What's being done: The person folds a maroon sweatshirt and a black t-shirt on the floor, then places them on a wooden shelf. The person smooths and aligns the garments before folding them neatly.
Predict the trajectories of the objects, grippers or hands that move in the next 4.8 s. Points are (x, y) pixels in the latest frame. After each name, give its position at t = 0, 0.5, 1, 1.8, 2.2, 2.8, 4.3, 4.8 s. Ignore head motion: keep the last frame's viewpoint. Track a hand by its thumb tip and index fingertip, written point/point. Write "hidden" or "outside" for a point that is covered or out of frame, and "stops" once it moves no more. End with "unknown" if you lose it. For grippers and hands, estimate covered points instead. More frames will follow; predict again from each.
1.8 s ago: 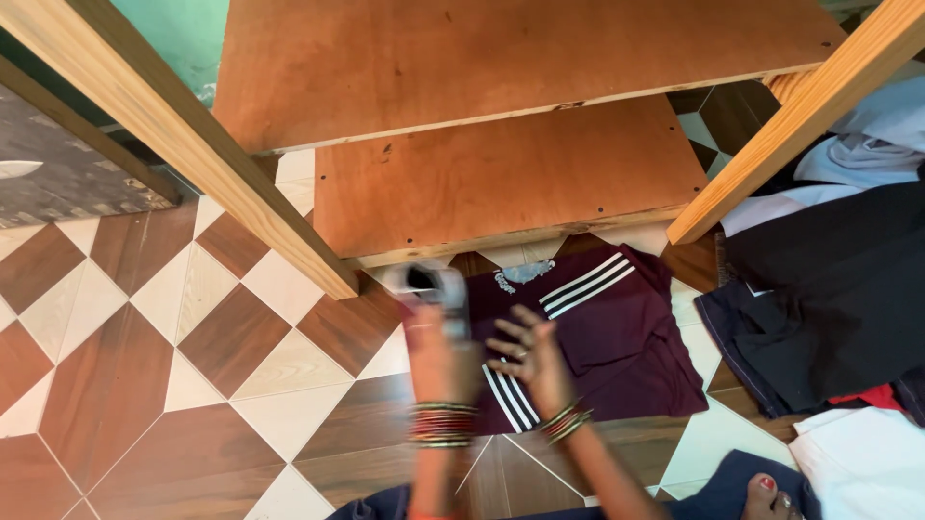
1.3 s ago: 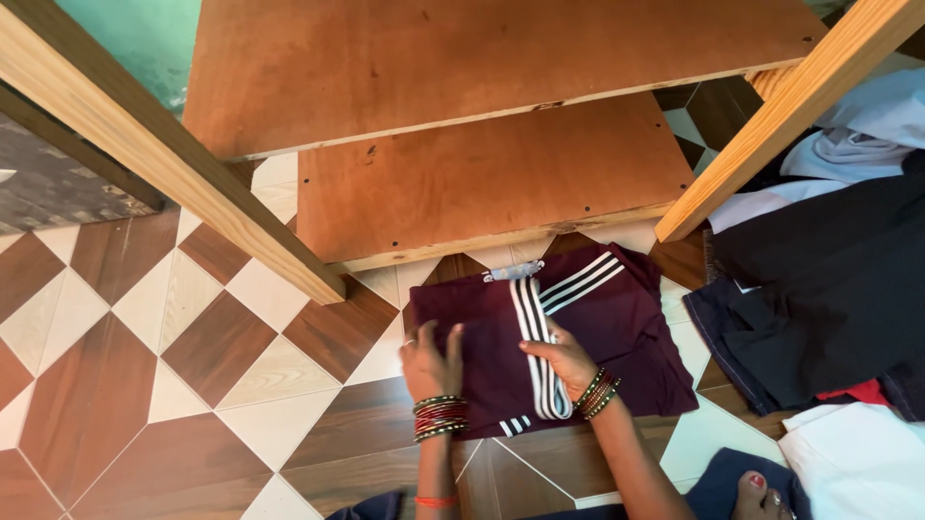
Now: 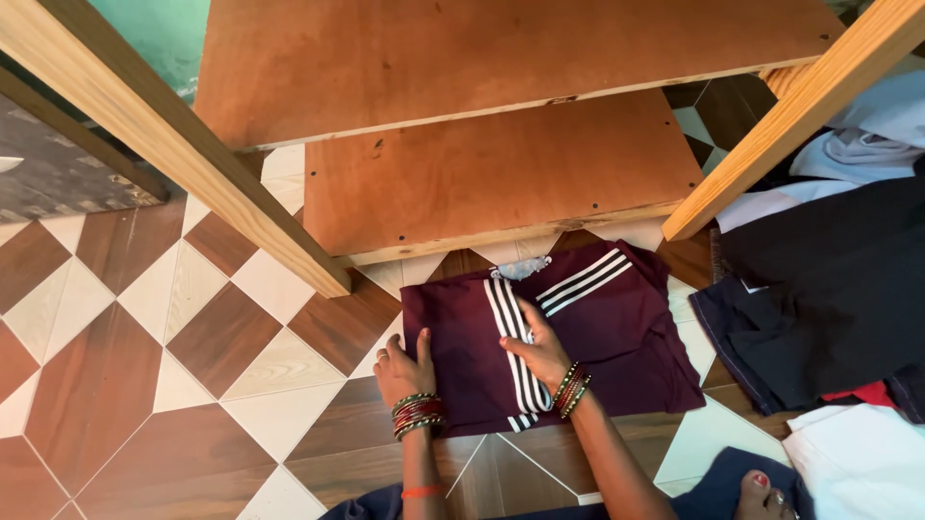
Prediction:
maroon sweatshirt with white stripes: (552, 341) (556, 345) (540, 341) (478, 361) (489, 373) (518, 367) (518, 358) (516, 358)
left hand: (428, 332)/(399, 339) (530, 333)/(502, 300) (519, 327)/(499, 300) (411, 339)/(425, 335) (402, 324)/(370, 309) (445, 335)/(438, 321) (442, 351)/(433, 359) (452, 339)/(421, 340)
right hand: (501, 341)/(513, 299) (625, 315)/(693, 304) (617, 310)/(632, 279) (514, 309)/(506, 287) (548, 342)/(561, 327) (579, 305)/(582, 291) (578, 353)/(592, 348) (595, 333)/(606, 328)

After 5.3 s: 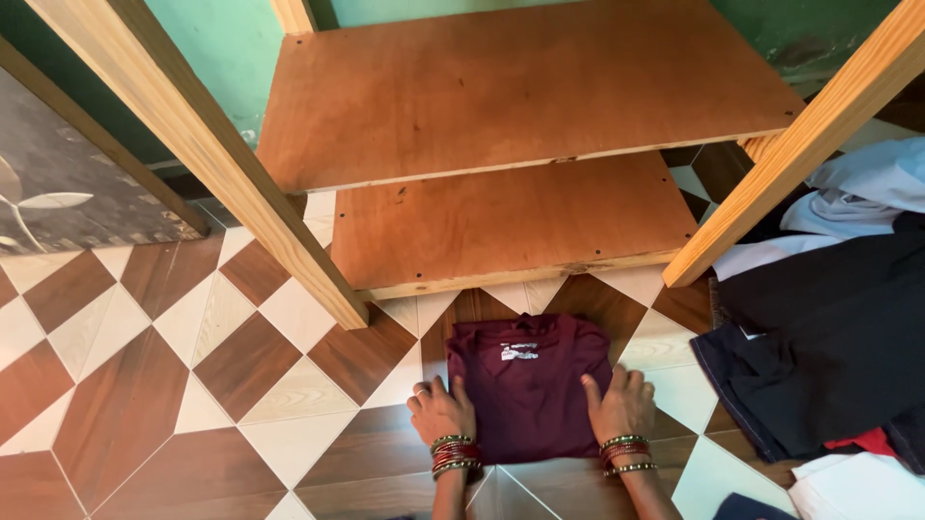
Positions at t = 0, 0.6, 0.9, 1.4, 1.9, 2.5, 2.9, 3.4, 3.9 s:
maroon sweatshirt with white stripes: (529, 390) (534, 405) (531, 377) (424, 239) (422, 245) (406, 236) stops
black t-shirt with white print: (831, 335) (831, 335) (831, 335) (831, 335) (831, 335) (831, 335) (866, 342) outside (525, 404)
left hand: (464, 374)/(435, 372) (504, 409)/(480, 385) (489, 388)/(461, 327) (372, 243)/(353, 215) (385, 222)/(359, 207) (481, 304)/(431, 271) (606, 361)/(585, 318) (688, 425)/(666, 382) (476, 364)/(493, 353)
right hand: (583, 379)/(618, 362) (582, 400)/(589, 382) (586, 371)/(596, 336) (465, 252)/(490, 215) (448, 260)/(473, 211) (680, 333)/(734, 313) (866, 393)/(888, 408) (892, 344)/(872, 351) (520, 387)/(521, 384)

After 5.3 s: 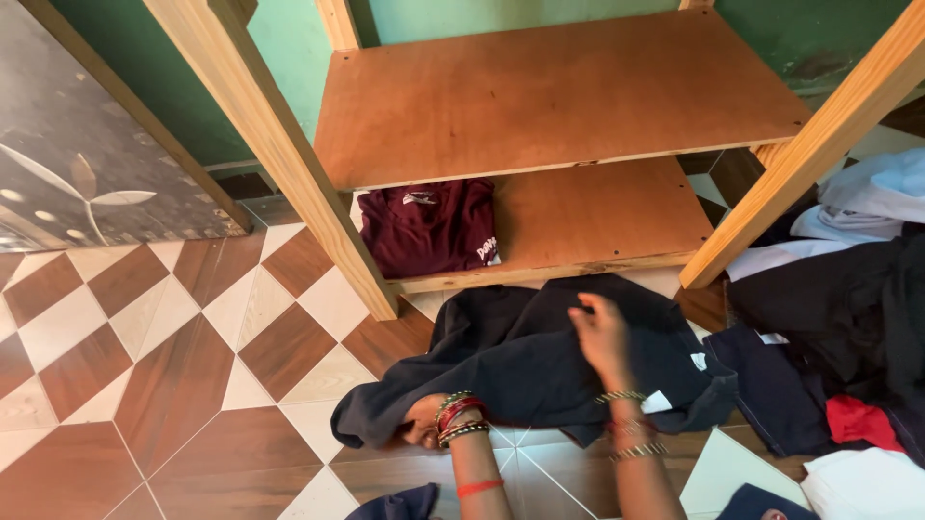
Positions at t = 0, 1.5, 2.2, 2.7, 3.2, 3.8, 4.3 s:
black t-shirt with white print: (535, 361) (489, 355) (499, 336) (521, 373) (565, 382) (571, 386) (556, 334)
left hand: (405, 385)/(408, 414) (595, 363)/(541, 333) (532, 388)/(520, 349) (582, 373)/(579, 370) (466, 333)/(446, 339) (485, 342)/(473, 328) (450, 236)/(436, 206)
right hand: (573, 309)/(583, 295) (623, 357)/(626, 333) (653, 310)/(653, 290) (668, 340)/(663, 322) (689, 389)/(706, 370) (619, 279)/(642, 256) (679, 203)/(706, 183)

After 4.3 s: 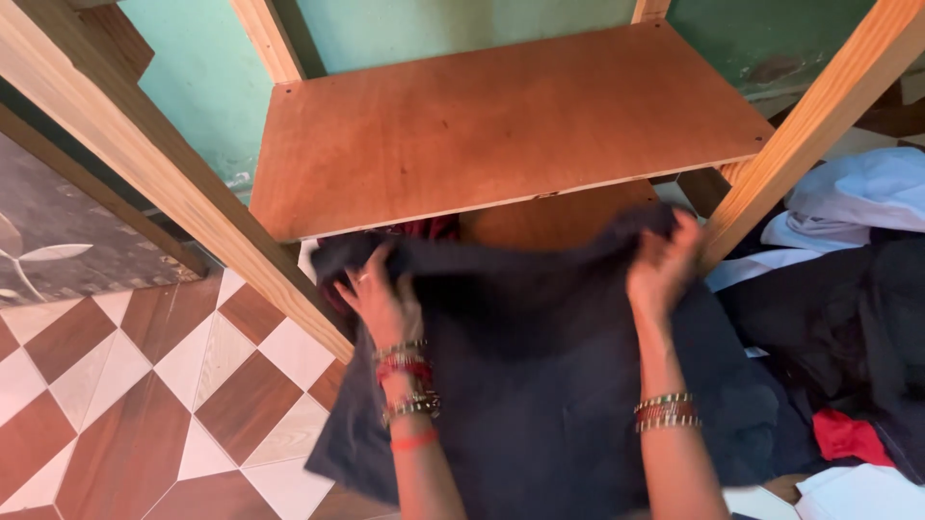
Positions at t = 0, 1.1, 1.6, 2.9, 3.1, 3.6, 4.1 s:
black t-shirt with white print: (528, 376) (511, 365) (513, 364) (517, 373) (508, 373) (505, 388) (509, 387)
left hand: (406, 277)/(386, 248) (414, 394)/(371, 388) (416, 395)/(370, 392) (444, 428)/(400, 432) (360, 415)/(327, 419) (323, 463)/(311, 470) (350, 476)/(302, 495)
right hand: (646, 228)/(672, 205) (659, 330)/(669, 321) (651, 276)/(669, 270) (662, 403)/(659, 386) (655, 401)/(652, 382) (657, 403)/(649, 386) (675, 408)/(667, 404)

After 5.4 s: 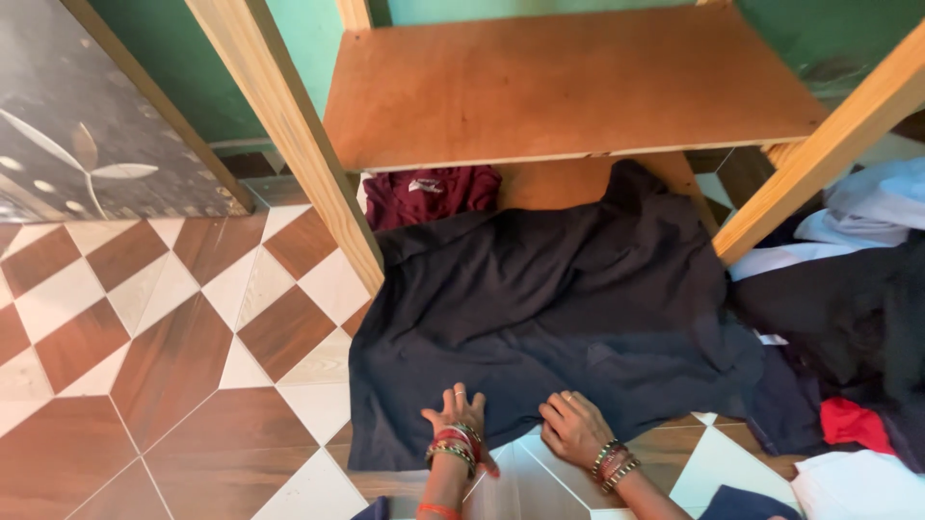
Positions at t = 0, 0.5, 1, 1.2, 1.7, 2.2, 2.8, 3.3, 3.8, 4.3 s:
black t-shirt with white print: (549, 325) (558, 319) (551, 317) (553, 315) (554, 310) (547, 339) (528, 382) (510, 379) stops
left hand: (493, 476)/(478, 396) (413, 406)/(418, 404) (397, 357)/(399, 353) (385, 332)/(387, 312) (381, 352)/(365, 361) (332, 390)/(320, 404) (366, 390)/(352, 392) (589, 404)/(570, 395) (540, 344)/(510, 323) (552, 381)/(536, 356)
right hand: (544, 421)/(543, 410) (577, 442)/(559, 425) (621, 385)/(611, 373) (608, 340)/(594, 322) (548, 382)/(545, 354) (530, 438)/(524, 401) (570, 386)/(567, 377) (643, 408)/(664, 414) (680, 335)/(689, 317) (692, 382)/(698, 377)

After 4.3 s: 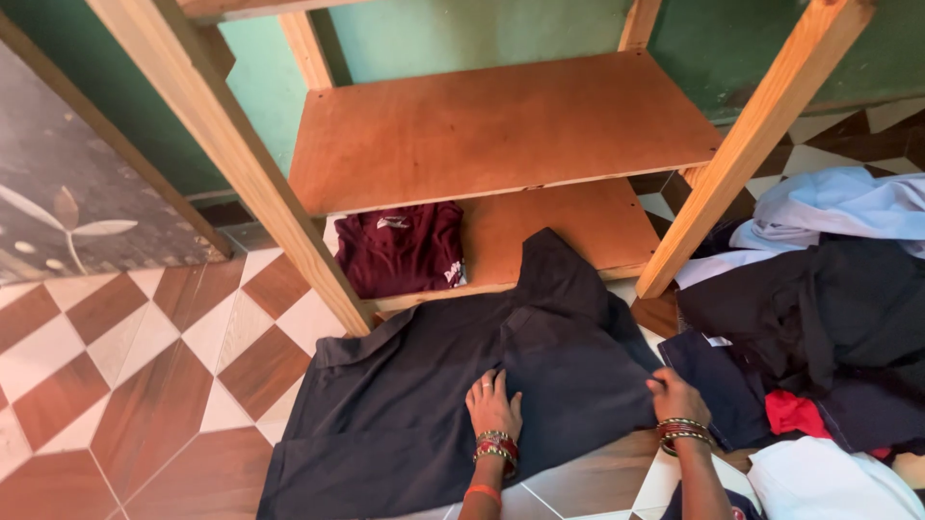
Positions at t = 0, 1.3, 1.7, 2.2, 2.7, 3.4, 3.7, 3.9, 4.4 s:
black t-shirt with white print: (477, 397) (500, 404) (502, 406) (496, 407) (491, 402) (503, 395) (499, 396) (494, 385) (497, 407)
left hand: (519, 392)/(503, 369) (410, 390)/(401, 384) (422, 381)/(399, 361) (578, 409)/(575, 405) (539, 365)/(548, 384) (466, 336)/(447, 327) (425, 336)/(409, 329) (397, 320)/(385, 316) (368, 381)/(360, 377)
right hand: (651, 384)/(657, 378) (589, 383)/(608, 356) (596, 376)/(614, 370) (595, 355)/(607, 356) (694, 403)/(682, 416) (612, 329)/(627, 314) (577, 297)/(599, 285) (596, 277)/(598, 278) (626, 367)/(616, 358)

